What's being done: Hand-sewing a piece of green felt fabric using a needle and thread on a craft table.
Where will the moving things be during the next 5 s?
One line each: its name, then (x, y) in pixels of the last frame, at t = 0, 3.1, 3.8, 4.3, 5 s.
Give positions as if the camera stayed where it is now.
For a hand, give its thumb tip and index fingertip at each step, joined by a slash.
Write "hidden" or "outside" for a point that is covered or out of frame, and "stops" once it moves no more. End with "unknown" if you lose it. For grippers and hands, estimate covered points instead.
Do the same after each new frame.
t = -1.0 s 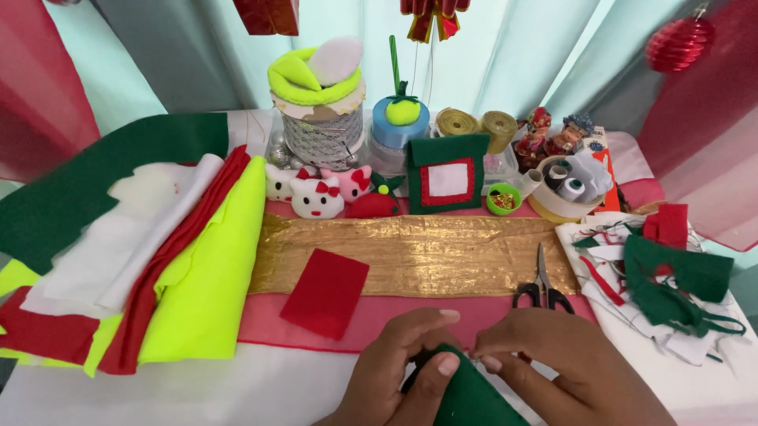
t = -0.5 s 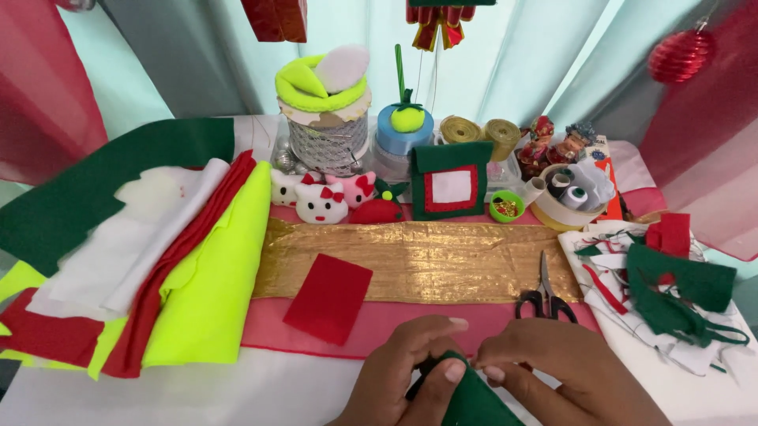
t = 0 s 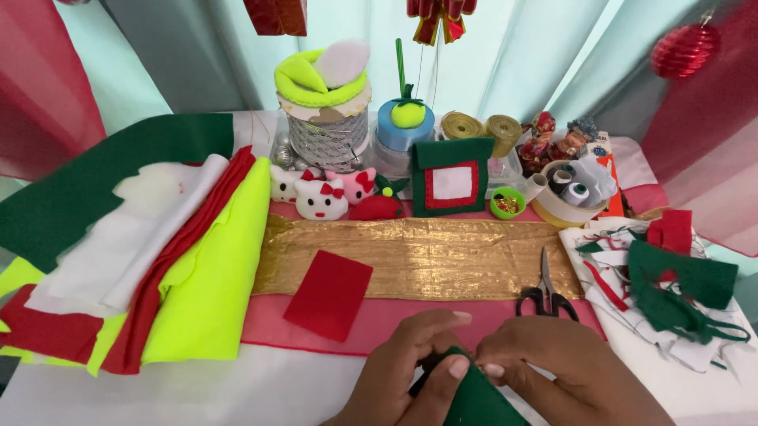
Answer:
green felt piece: (471, 396) (483, 381) (459, 388) (458, 388) (467, 392)
sewing needle with thread: (476, 363) hidden (462, 342) stops
left hand: (460, 358)/(463, 316) (460, 341)/(463, 329) (448, 340)/(438, 313) (447, 343)/(439, 312) (455, 351)/(448, 320)
right hand: (494, 359)/(488, 373) (622, 403)/(599, 385) (483, 358)/(468, 358) stops

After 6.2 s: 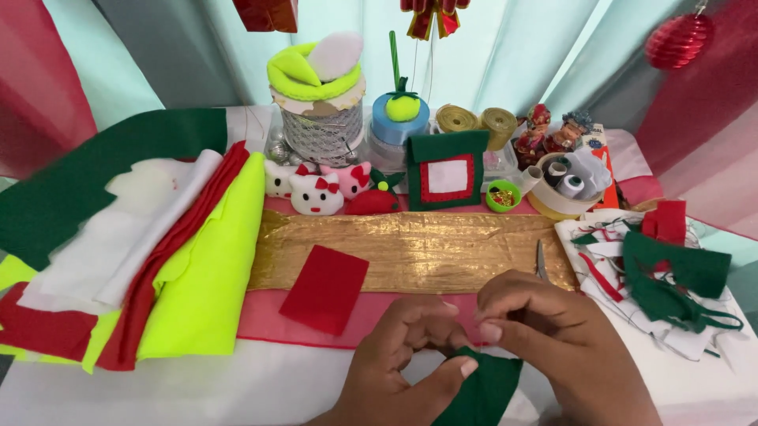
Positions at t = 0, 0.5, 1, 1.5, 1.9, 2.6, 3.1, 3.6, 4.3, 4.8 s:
sewing needle with thread: (478, 319) (717, 271) (589, 307) (473, 340) stops
right hand: (483, 323)/(482, 323) outside/(735, 237) (734, 252)/(748, 225) (509, 340)/(479, 335) (505, 345)/(475, 338) (506, 346)/(477, 339) (502, 345)/(474, 338) (499, 351)/(472, 345) (501, 348)/(474, 346) (496, 341)/(469, 337)

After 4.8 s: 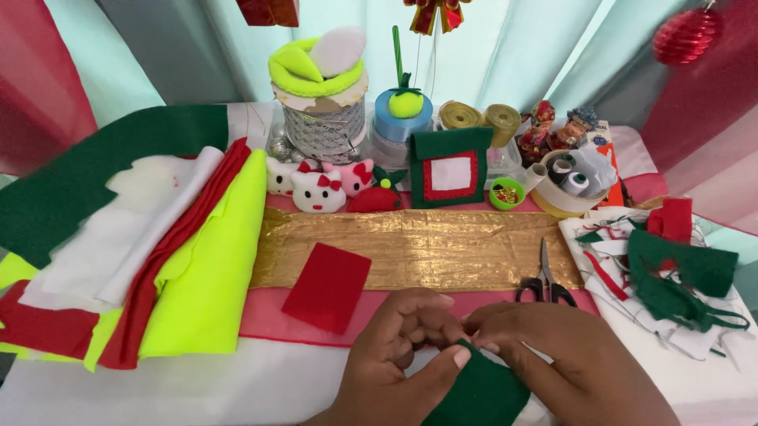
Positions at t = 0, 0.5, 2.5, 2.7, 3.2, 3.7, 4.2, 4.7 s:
green felt piece: (481, 388) (482, 389) (468, 380) (455, 385) stops
sewing needle with thread: (471, 338) (472, 339) hidden (451, 335) stops
left hand: (466, 353)/(453, 307) (466, 354)/(455, 307) (442, 333)/(440, 306) (438, 328)/(432, 301) (438, 332)/(431, 302) (441, 333)/(436, 301) (441, 331)/(432, 300) (437, 330)/(429, 301)
right hand: (499, 340)/(472, 336) (500, 342)/(475, 344) (708, 375)/(676, 390) (477, 355)/(461, 338) (474, 352)/(458, 349) (474, 349)/(459, 348) (472, 347)/(456, 350) (470, 344)/(454, 352)

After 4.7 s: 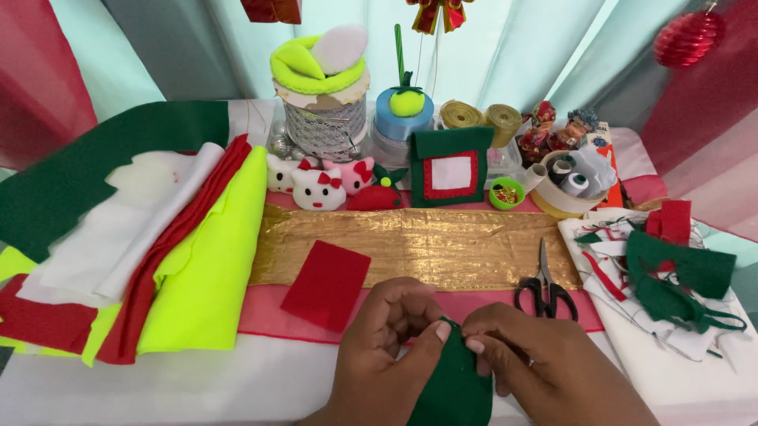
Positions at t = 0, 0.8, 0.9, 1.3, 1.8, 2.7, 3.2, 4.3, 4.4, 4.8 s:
green felt piece: (455, 379) (471, 385) (472, 385) (461, 378) (466, 386) outside outside (458, 366) (458, 364) (449, 363)
sewing needle with thread: (461, 331) (464, 334) (464, 334) (470, 354) (470, 317) (450, 314) (406, 333) (602, 271) (574, 277) (495, 288)
left hand: (442, 326)/(434, 297) (457, 341)/(453, 308) (459, 342)/(457, 309) (447, 333)/(435, 295) (456, 342)/(446, 307) (453, 335)/(465, 306) (404, 353)/(418, 328) (416, 297)/(437, 287) (428, 304)/(450, 288) (423, 301)/(443, 272)
right hand: (474, 341)/(458, 348) (476, 346)/(464, 349) (476, 345)/(465, 347) (477, 395)/(463, 350) (460, 351)/(509, 363) (457, 316)/(449, 311) (414, 339)/(414, 334) (597, 271)/(604, 277) (583, 276)/(590, 279) (503, 302)/(498, 287)

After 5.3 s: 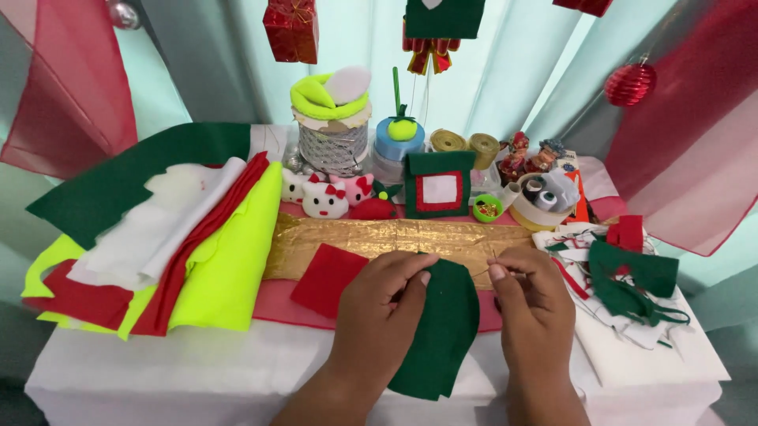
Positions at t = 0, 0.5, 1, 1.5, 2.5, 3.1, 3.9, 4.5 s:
green felt piece: (438, 329) (429, 303) (437, 350) (434, 341) (440, 379) (416, 371) (425, 368) (443, 404)
sewing needle with thread: (488, 266) (483, 217) (481, 271) (488, 275) (569, 281) (447, 300) (485, 306) (472, 321)
left hand: (423, 273)/(438, 253) (428, 251)/(412, 213) (435, 287)/(434, 250) (417, 272)/(420, 259) (442, 299)/(447, 290) (425, 287)/(435, 289) (423, 288)/(434, 290) (453, 327)/(461, 326)
right hand: (499, 267)/(491, 262) (490, 219)/(485, 215) (489, 272)/(481, 268) (490, 278)/(486, 268) (587, 286)/(589, 283) (458, 314)/(451, 309) (497, 306)/(490, 300) (492, 323)/(481, 315)

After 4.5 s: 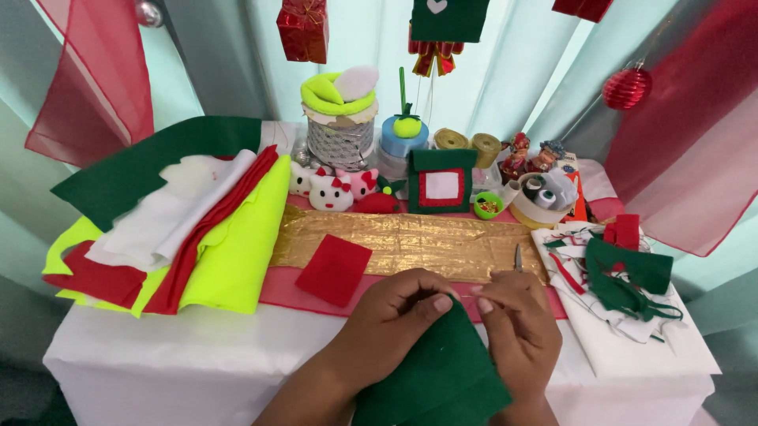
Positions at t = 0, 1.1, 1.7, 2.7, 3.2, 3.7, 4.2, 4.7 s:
green felt piece: (438, 369) (439, 374) (440, 370) (438, 360) (440, 357) (439, 358) (425, 359) (422, 362)
sewing needle with thread: (467, 296) (463, 302) (450, 291) (522, 303) (491, 298) (464, 293) (442, 288) (437, 293)
left hand: (448, 299)/(456, 300) (450, 297)/(458, 299) (446, 291)/(447, 299) (439, 281)/(441, 290) (433, 278)/(437, 285) stops
right hand: (485, 297)/(475, 290) (476, 302)/(466, 298) (460, 296)/(452, 285) (525, 320)/(536, 312) unknown

